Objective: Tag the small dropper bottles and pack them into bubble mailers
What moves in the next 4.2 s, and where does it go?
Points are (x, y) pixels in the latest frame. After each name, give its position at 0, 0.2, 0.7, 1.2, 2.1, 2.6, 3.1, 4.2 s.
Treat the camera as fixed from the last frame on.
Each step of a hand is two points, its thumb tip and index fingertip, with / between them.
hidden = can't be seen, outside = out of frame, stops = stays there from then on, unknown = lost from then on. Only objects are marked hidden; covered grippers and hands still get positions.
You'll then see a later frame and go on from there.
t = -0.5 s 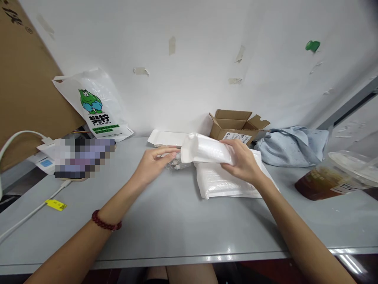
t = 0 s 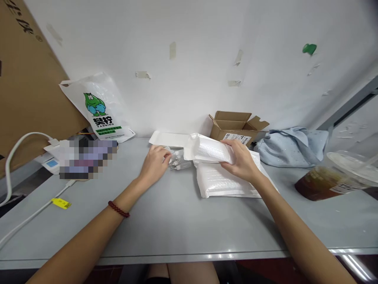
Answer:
white bubble mailer: (213, 150) (214, 150) (201, 164) (201, 169) (206, 164) (218, 162) (221, 160) (230, 152)
small dropper bottle: (169, 154) (166, 148) (175, 160) hidden hidden hidden hidden hidden
left hand: (170, 155)/(172, 159) (163, 146)/(165, 148) (182, 159)/(184, 160) (193, 175)/(195, 175) (187, 160)/(189, 162) (190, 167)/(194, 165) (187, 168)/(198, 161) (204, 144)/(200, 149)
right hand: (223, 161)/(220, 145) (222, 161)/(220, 144) (214, 174)/(206, 155) (211, 177)/(200, 162) (212, 169)/(200, 153) (210, 170)/(199, 160) (207, 167)/(202, 162) (215, 158)/(214, 148)

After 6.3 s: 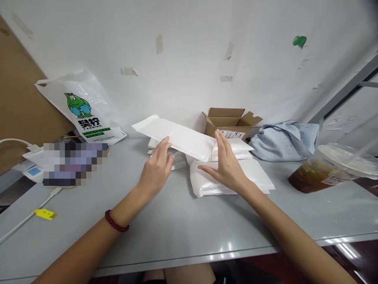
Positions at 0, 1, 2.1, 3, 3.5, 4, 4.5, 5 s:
white bubble mailer: (176, 137) (191, 150) (220, 160) (228, 165) stops
small dropper bottle: hidden hidden (159, 153) (180, 159) hidden hidden hidden hidden
small dropper bottle: hidden hidden hidden hidden (156, 153) (156, 153) (160, 155) (179, 162)
left hand: (170, 155)/(173, 145) (168, 146)/(172, 146) (160, 158)/(156, 156) (183, 161)/(180, 158) (186, 165)/(190, 169) (149, 161)/(149, 163) (160, 149)/(159, 151) (170, 161)/(173, 163)
right hand: (199, 166)/(217, 131) (213, 162)/(203, 140) (207, 164)/(206, 145) (205, 168)/(201, 150) (205, 170)/(199, 153) (204, 167)/(202, 151) (204, 168)/(201, 152) (203, 170)/(199, 154)

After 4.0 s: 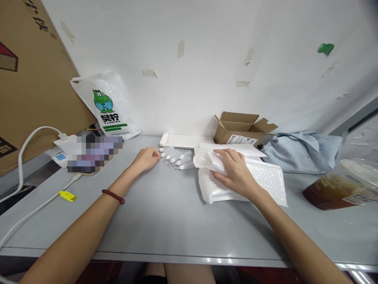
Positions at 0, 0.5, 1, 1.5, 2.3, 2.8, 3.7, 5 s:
white bubble mailer: (240, 171) (240, 173) (240, 173) (236, 175) (208, 160) (209, 163) (206, 172) (236, 169)
small dropper bottle: (167, 152) (172, 154) (189, 163) (197, 166) hidden hidden hidden hidden
left hand: (159, 159)/(160, 161) (173, 148)/(171, 150) (181, 161)/(184, 163) (194, 167)/(197, 167) (184, 152)/(185, 154) (190, 163)/(191, 155) (192, 171)/(189, 171) (200, 173)/(208, 174)
right hand: (214, 171)/(212, 154) (213, 171)/(212, 155) (213, 173)/(210, 157) (209, 181)/(203, 164) (218, 176)/(214, 151) (219, 173)/(214, 153) (213, 177)/(204, 159) (218, 170)/(208, 164)

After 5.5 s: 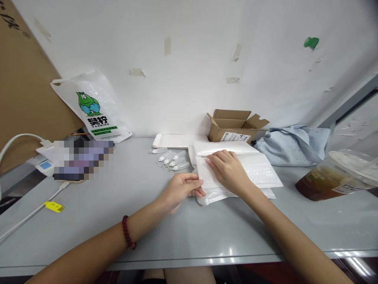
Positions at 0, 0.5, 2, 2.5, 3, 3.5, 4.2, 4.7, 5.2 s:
white bubble mailer: (178, 140) (178, 140) (178, 140) (167, 134) (160, 136) (189, 122) (209, 158) (232, 166) (224, 170)
left hand: (207, 181)/(205, 185) (159, 147)/(161, 149) (156, 144)/(157, 142) (143, 137)/(146, 137) (127, 132)/(130, 134) (159, 146)/(162, 148) (183, 160)/(185, 160) (191, 174)/(189, 176) (191, 172)/(179, 185)
right hand: (209, 161)/(209, 162) (210, 160)/(208, 164) (210, 162)/(209, 164) (210, 161)/(209, 163) (210, 161)/(209, 162) (212, 162)/(204, 152) (211, 166)/(207, 170) (199, 184)/(197, 152) (198, 192)/(198, 153)

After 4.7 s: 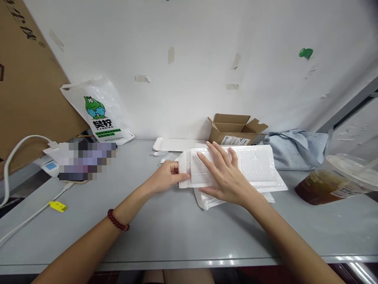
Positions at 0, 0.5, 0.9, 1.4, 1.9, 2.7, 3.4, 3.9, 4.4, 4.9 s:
white bubble mailer: (232, 168) (224, 172) (223, 170) stops
small dropper bottle: hidden hidden hidden (174, 164) (172, 161) (177, 162) (169, 153) (171, 147) (182, 156) hidden
left hand: (192, 175)/(190, 177) (192, 174)/(180, 187) (182, 159)/(175, 171) (171, 169)/(171, 169) (171, 164)/(172, 162) (174, 165)/(176, 165) (166, 155)/(167, 157) (162, 145)/(162, 146) (177, 154)/(176, 152) (180, 157)/(178, 156)
right hand: (200, 186)/(198, 155) (199, 193)/(199, 156) (201, 182)/(202, 156) (203, 177)/(203, 159) (204, 175)/(204, 157) stops

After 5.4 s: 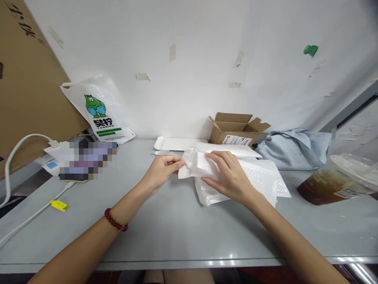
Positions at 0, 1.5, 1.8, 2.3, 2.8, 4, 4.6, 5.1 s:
white bubble mailer: (226, 171) (205, 157) (205, 155) (206, 157) (214, 149) (207, 156) stops
small dropper bottle: hidden hidden hidden hidden (175, 164) (172, 148) hidden hidden
left hand: (187, 160)/(188, 164) (169, 150)/(171, 146) (168, 150)/(171, 147) (177, 157)/(183, 156) (174, 172)/(175, 173) (168, 146)/(165, 146) (174, 157)/(179, 153) (178, 162)/(178, 161)
right hand: (203, 176)/(205, 154) (212, 168)/(213, 149) (212, 166)/(213, 149) (212, 167)/(212, 150) (217, 161)/(219, 145) (211, 166)/(211, 150) stops

